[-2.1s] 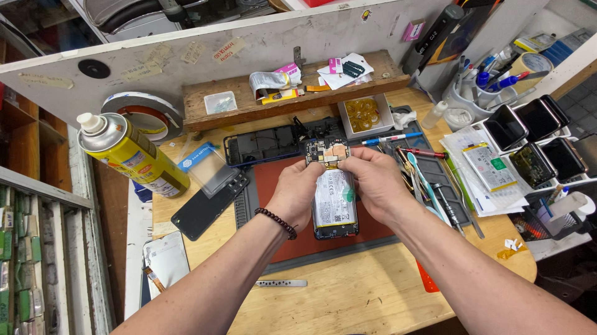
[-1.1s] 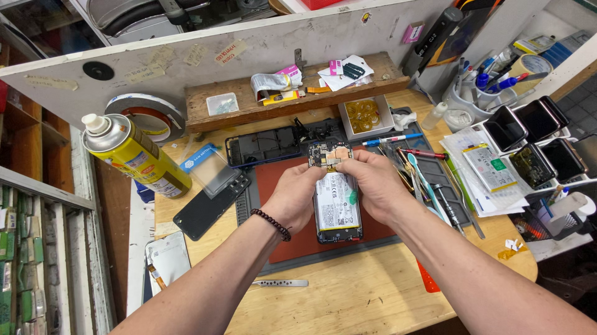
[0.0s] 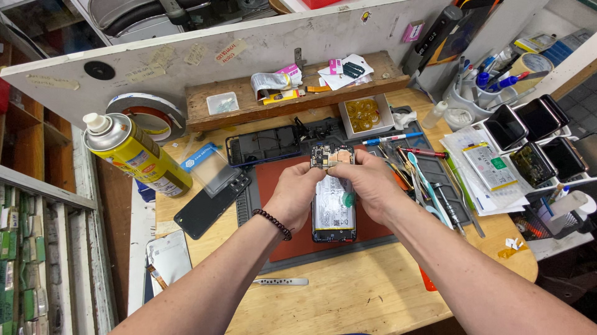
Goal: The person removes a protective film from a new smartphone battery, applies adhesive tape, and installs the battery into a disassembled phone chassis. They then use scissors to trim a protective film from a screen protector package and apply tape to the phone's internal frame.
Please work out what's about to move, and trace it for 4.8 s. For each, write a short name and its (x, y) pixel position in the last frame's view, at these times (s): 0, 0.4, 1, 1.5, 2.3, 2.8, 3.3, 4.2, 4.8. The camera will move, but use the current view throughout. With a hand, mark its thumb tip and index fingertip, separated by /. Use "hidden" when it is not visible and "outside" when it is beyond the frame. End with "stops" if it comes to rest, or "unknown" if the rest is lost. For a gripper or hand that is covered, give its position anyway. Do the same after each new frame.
left hand: (325, 170)/(333, 169) (325, 169)/(333, 169) (322, 169)/(330, 170) (325, 169)/(330, 171) (333, 214)/(314, 164) (318, 218)/(315, 178) (318, 220)/(321, 189) stops
right hand: (332, 170)/(332, 160) (330, 169)/(330, 157) (339, 167)/(336, 165) (336, 168)/(334, 165) (338, 187)/(334, 183) (351, 193)/(351, 184) (340, 206)/(336, 190) (338, 215)/(331, 199) (339, 215)/(332, 196)

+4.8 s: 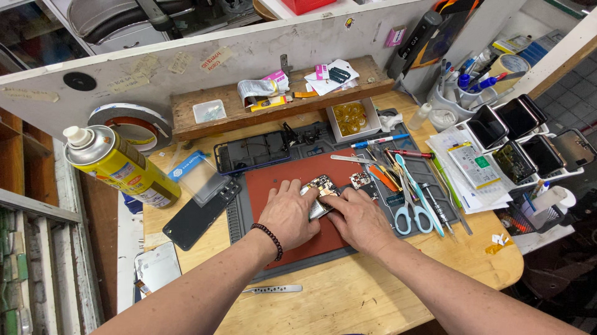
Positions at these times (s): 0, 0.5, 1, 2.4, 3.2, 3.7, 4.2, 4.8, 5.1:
black card with gold skeleton figure: (442, 39) (442, 39) (442, 39) (443, 30) (447, 10) (444, 72) (358, 123) (352, 184) (370, 185)
left hand: (311, 224)/(312, 197) (315, 222)/(316, 197) (374, 155)/(368, 161) (423, 48)/(408, 27) (425, 50)/(401, 18) (419, 82)/(428, 95) (368, 160)/(371, 154) (339, 210)/(339, 202) (339, 180)/(346, 182)
right hand: (331, 218)/(323, 199) (334, 217)/(328, 198) (377, 131)/(376, 137) (436, 11)/outside outside (447, 113)/(451, 103) (380, 168)/(379, 165) (390, 164)/(386, 156) (392, 168)/(383, 159)

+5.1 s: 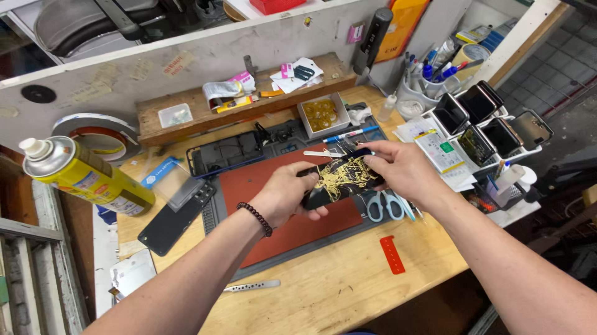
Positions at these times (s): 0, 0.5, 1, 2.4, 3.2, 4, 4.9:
black card with gold skeleton figure: (343, 178) (300, 157) (242, 156) (242, 162) (349, 175) (385, 97) (379, 105)
light blue scissors: (382, 200) (382, 200) (381, 193) (315, 201) (381, 179) (385, 192) (385, 192)
left hand: (316, 176)/(323, 177) (322, 164)/(329, 162) (265, 172)/(268, 168) (276, 180)/(278, 180) (352, 196)/(350, 186) (381, 108)/(385, 110) (375, 117)/(380, 118)
right hand: (366, 161)/(358, 152) (357, 174)/(357, 180) (380, 210)/(389, 207) (313, 205)/(309, 208) (381, 191)/(395, 184) (415, 10)/outside (414, 17)/(415, 9)

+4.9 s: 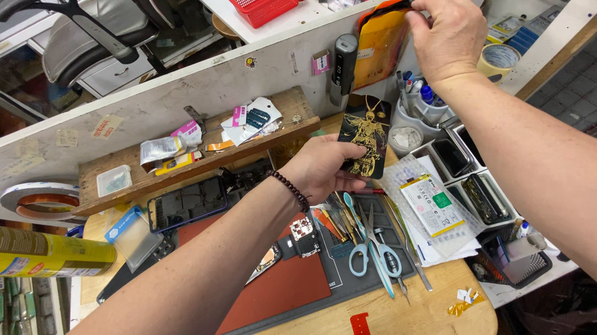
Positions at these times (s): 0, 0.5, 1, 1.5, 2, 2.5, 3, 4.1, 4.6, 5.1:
black card with gold skeleton figure: (366, 136) (362, 141) (348, 166) (343, 198) (357, 225) (349, 223) stops
black Super Glass card: hidden (391, 10) (415, 78) (437, 141) (375, 167) (277, 190) (282, 209) (229, 211) stops
light blue scissors: (371, 243) (371, 243) (371, 243) (371, 243) (371, 243) (372, 231) (390, 231) (277, 264) (280, 266) (286, 265)
left hand: (363, 148)/(371, 149) (359, 153)/(364, 153) (340, 172)/(344, 169) (338, 198)/(340, 195) (358, 193)/(355, 184) (294, 202)/(304, 196) (302, 228)/(309, 219) (259, 221)/(262, 217) stops

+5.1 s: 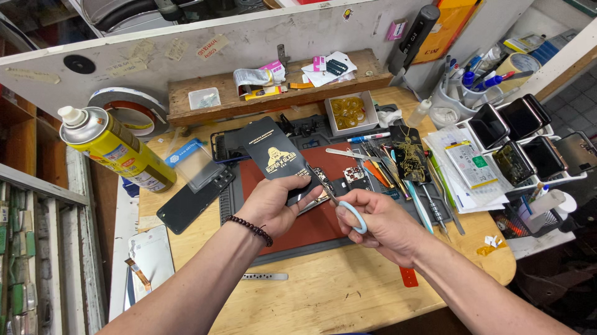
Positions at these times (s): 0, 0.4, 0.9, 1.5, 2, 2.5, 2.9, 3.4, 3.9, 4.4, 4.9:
black Super Glass card: (277, 159) (299, 151) (360, 153) (335, 138) (340, 149) (340, 143) (338, 140) (379, 156) (390, 157) (387, 134) (406, 145)
light blue scissors: (338, 203) (363, 206) (372, 204) (378, 198) (374, 195) (374, 194) (395, 207) (393, 207) (398, 201) (395, 183) (419, 159)
left hand: (305, 175)/(305, 171) (305, 171)/(308, 167) (339, 173)/(345, 164) (348, 167)/(348, 164) (351, 176)/(351, 176) (348, 174)/(348, 174) (337, 172)/(341, 168) (350, 184)/(354, 177) (365, 182)/(363, 167) (360, 164)/(357, 158) (377, 192)/(376, 186)
right hand: (339, 211)/(338, 211) (369, 204)/(351, 210) (377, 206)/(365, 210) (385, 200)/(369, 204) (379, 195)/(370, 204) (368, 199)/(363, 198) (402, 208)/(387, 213) (394, 209)/(387, 211) (399, 204)/(391, 207) (396, 187)/(388, 187) (406, 158)/(420, 148)

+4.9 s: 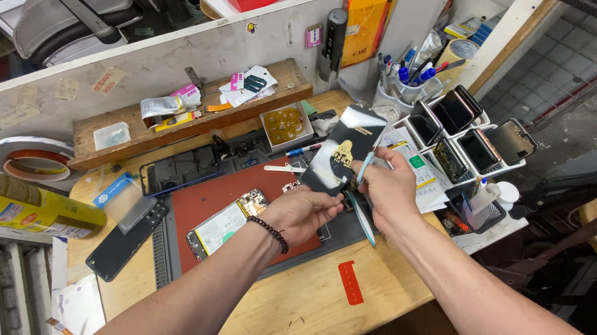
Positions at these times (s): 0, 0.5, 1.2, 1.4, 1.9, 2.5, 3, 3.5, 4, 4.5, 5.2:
black Super Glass card: (343, 153) (354, 166) stops
light blue scissors: (368, 160) (376, 117) (293, 195) (309, 196) (295, 224) (304, 221) (303, 231) (302, 233) (316, 234) (295, 223) (262, 210)
small black film strip: hidden (297, 187) (286, 221) (265, 217) (259, 204) (256, 212) (262, 208) (261, 209) (277, 208) (258, 201) hidden
left hand: (333, 199)/(334, 191) (293, 191)/(296, 179) (284, 232)/(283, 225) (265, 226)/(265, 221) (257, 215)/(262, 197) (255, 223)/(260, 205) (263, 220)/(268, 205) (265, 220)/(274, 207) (284, 217)/(293, 207) (266, 207)/(275, 195) (240, 202)/(248, 190)
right hand: (356, 161)/(371, 148) (376, 149)/(382, 129) (289, 208)/(294, 190) (305, 205)/(307, 197) (298, 227)/(300, 234) (308, 224)/(305, 228) (306, 238)/(302, 238) (308, 242)/(301, 237) (320, 243)/(314, 238) (299, 230)/(292, 225) (264, 218)/(262, 218)

